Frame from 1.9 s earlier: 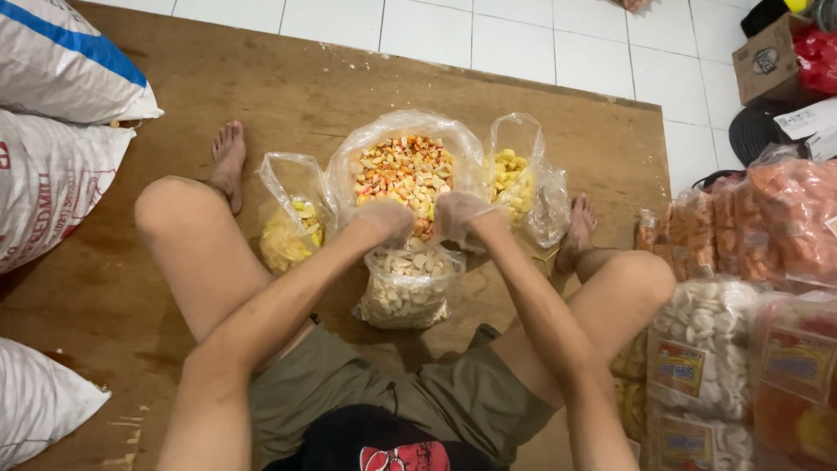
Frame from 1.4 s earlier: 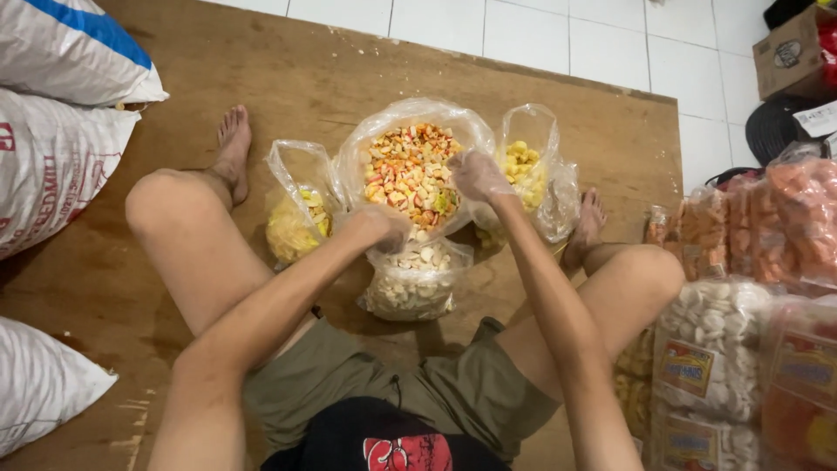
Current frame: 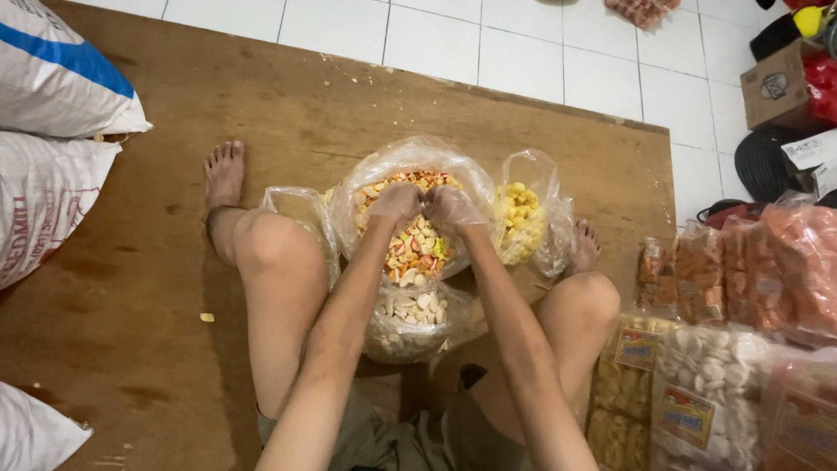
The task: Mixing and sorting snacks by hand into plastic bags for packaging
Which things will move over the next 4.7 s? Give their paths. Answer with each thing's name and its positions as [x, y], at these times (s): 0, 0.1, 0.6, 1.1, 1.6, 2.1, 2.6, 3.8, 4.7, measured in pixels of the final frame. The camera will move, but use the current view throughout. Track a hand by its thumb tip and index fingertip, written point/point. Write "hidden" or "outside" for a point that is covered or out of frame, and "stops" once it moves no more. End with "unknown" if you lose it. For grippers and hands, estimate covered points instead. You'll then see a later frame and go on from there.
left hand: [420, 212]/[418, 215] [416, 208]/[420, 215] [430, 206]/[426, 214] [432, 204]/[424, 215] [416, 307]/[406, 292] [406, 232]/[393, 222] [420, 194]/[417, 193] [417, 199]/[419, 199] [435, 195]/[434, 200]
right hand: [422, 212]/[420, 209] [422, 212]/[422, 208] [425, 209]/[427, 200] [437, 219]/[437, 210] [454, 286]/[462, 286] [461, 254]/[461, 254] [438, 205]/[436, 187] [426, 203]/[426, 203] [428, 201]/[428, 194]

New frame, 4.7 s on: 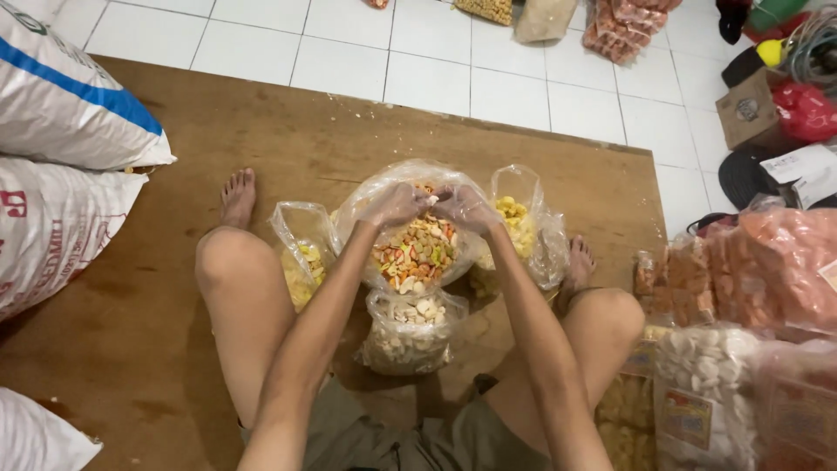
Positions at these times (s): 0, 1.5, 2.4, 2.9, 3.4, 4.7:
left hand: [429, 210]/[429, 215] [411, 292]/[401, 288] [389, 256]/[385, 253] [416, 261]/[422, 256] [412, 255]/[412, 257] [423, 254]/[422, 231]
right hand: [422, 213]/[422, 207] [427, 318]/[432, 313] [448, 314]/[428, 308] [454, 264]/[439, 250] [451, 247]/[441, 240] [448, 260]/[439, 239]

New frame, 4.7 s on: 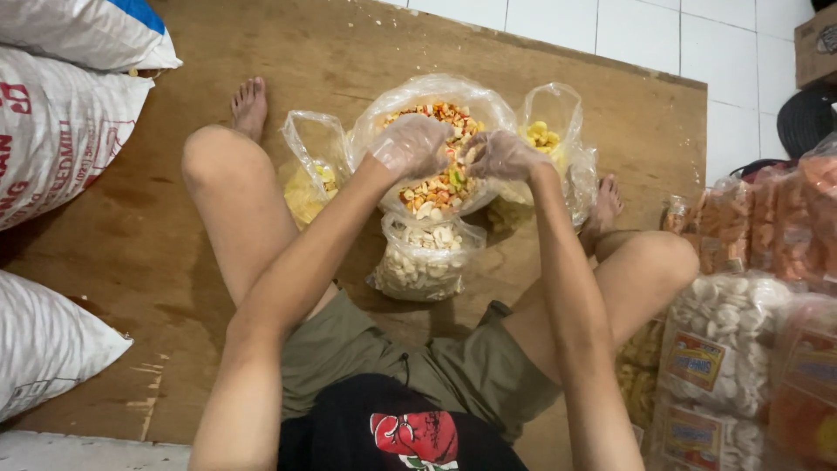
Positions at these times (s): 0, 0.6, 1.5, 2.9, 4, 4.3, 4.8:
left hand: [444, 173]/[445, 148] [457, 174]/[448, 165] [429, 161]/[442, 149] [430, 196]/[425, 201] [440, 209]/[436, 223] [436, 223]/[436, 223] [439, 199]/[436, 200]
right hand: [470, 182]/[462, 160] [455, 169]/[453, 146] [467, 163]/[457, 147] [478, 243]/[481, 238] [464, 210]/[475, 201] [475, 230]/[481, 222] [459, 212]/[470, 205]

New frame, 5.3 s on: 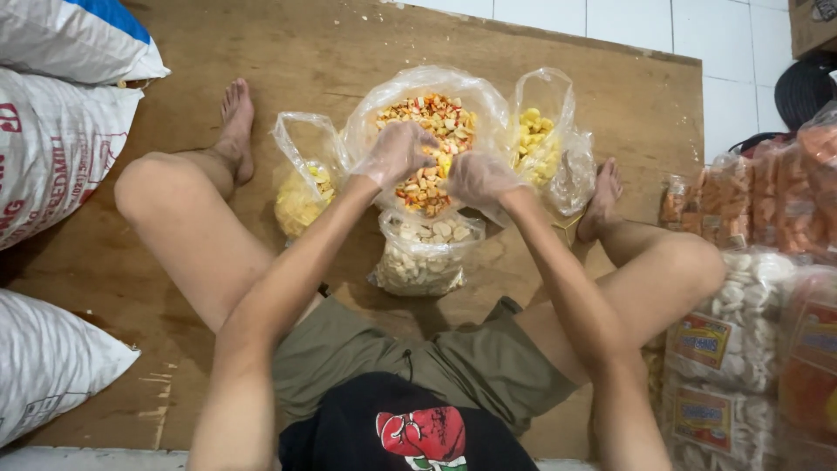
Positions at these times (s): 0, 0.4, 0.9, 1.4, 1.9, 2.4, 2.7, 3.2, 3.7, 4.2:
left hand: [435, 170]/[442, 156] [439, 200]/[443, 190] [429, 231]/[425, 233] [425, 194]/[415, 197] [431, 196]/[427, 203] [443, 195]/[428, 191] [438, 206]/[429, 200] [425, 182]/[414, 171] [401, 133]/[386, 134] [415, 155]/[395, 153]
right hand: [448, 197]/[457, 199] [462, 198]/[466, 190] [472, 194]/[481, 190] [467, 188]/[475, 186] [456, 196]/[460, 201] [456, 192]/[459, 196] [453, 192]/[459, 187] [444, 177]/[444, 167] [425, 211]/[425, 203] [453, 176]/[452, 159]

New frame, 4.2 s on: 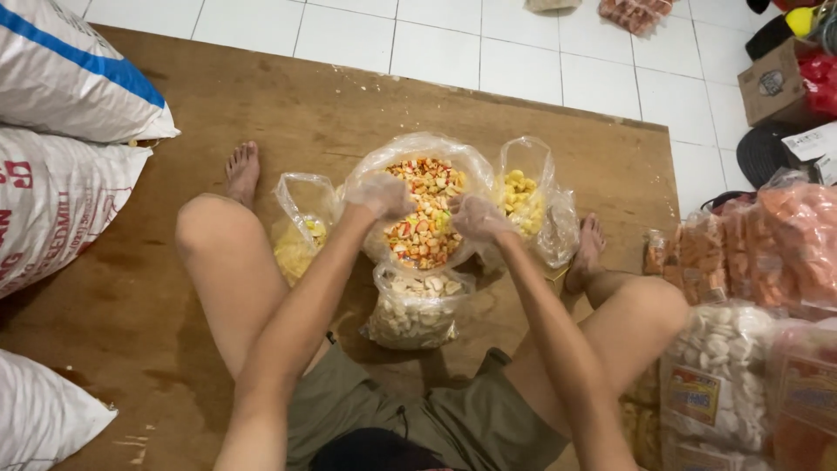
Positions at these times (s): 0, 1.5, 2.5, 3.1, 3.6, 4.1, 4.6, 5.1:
bright yellow cracker: [441, 221] [441, 221] [441, 221] [441, 221] [430, 204] [419, 186] [378, 173] hidden
left hand: [408, 216]/[389, 214] [389, 210]/[372, 209] [392, 206]/[393, 204] [406, 205]/[416, 199] [420, 201]/[417, 207] [412, 184]/[415, 185] [363, 183]/[370, 182] [313, 194]/[314, 203]
right hand: [444, 236]/[443, 220] [404, 225]/[421, 177] [432, 185]/[418, 182] [447, 193]/[437, 179] [437, 201]/[435, 199] [416, 197]/[426, 199] [367, 189]/[375, 184] [316, 215]/[317, 210]

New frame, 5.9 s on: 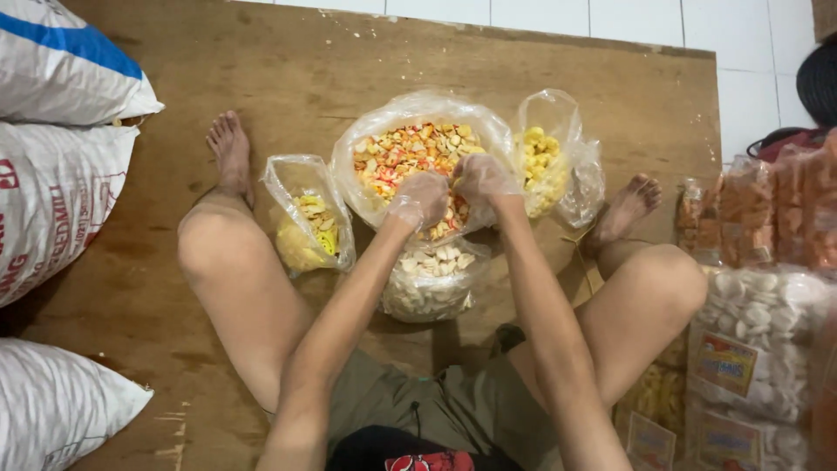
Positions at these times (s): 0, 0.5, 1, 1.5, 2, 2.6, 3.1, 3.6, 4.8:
left hand: [438, 203]/[437, 206] [404, 165]/[403, 170] [302, 187]/[299, 194] [382, 195]/[379, 196] [393, 208]/[387, 206] [385, 198]/[379, 203] [304, 188]/[299, 189] [311, 177]/[308, 178] [413, 195]/[417, 187]
right hand: [457, 191]/[455, 183] [399, 167]/[401, 158] [333, 205]/[322, 194] [407, 209]/[409, 202] [411, 215]/[416, 210] [405, 162]/[417, 151] [321, 215]/[331, 205] [336, 230]/[333, 219] [463, 211]/[451, 197]

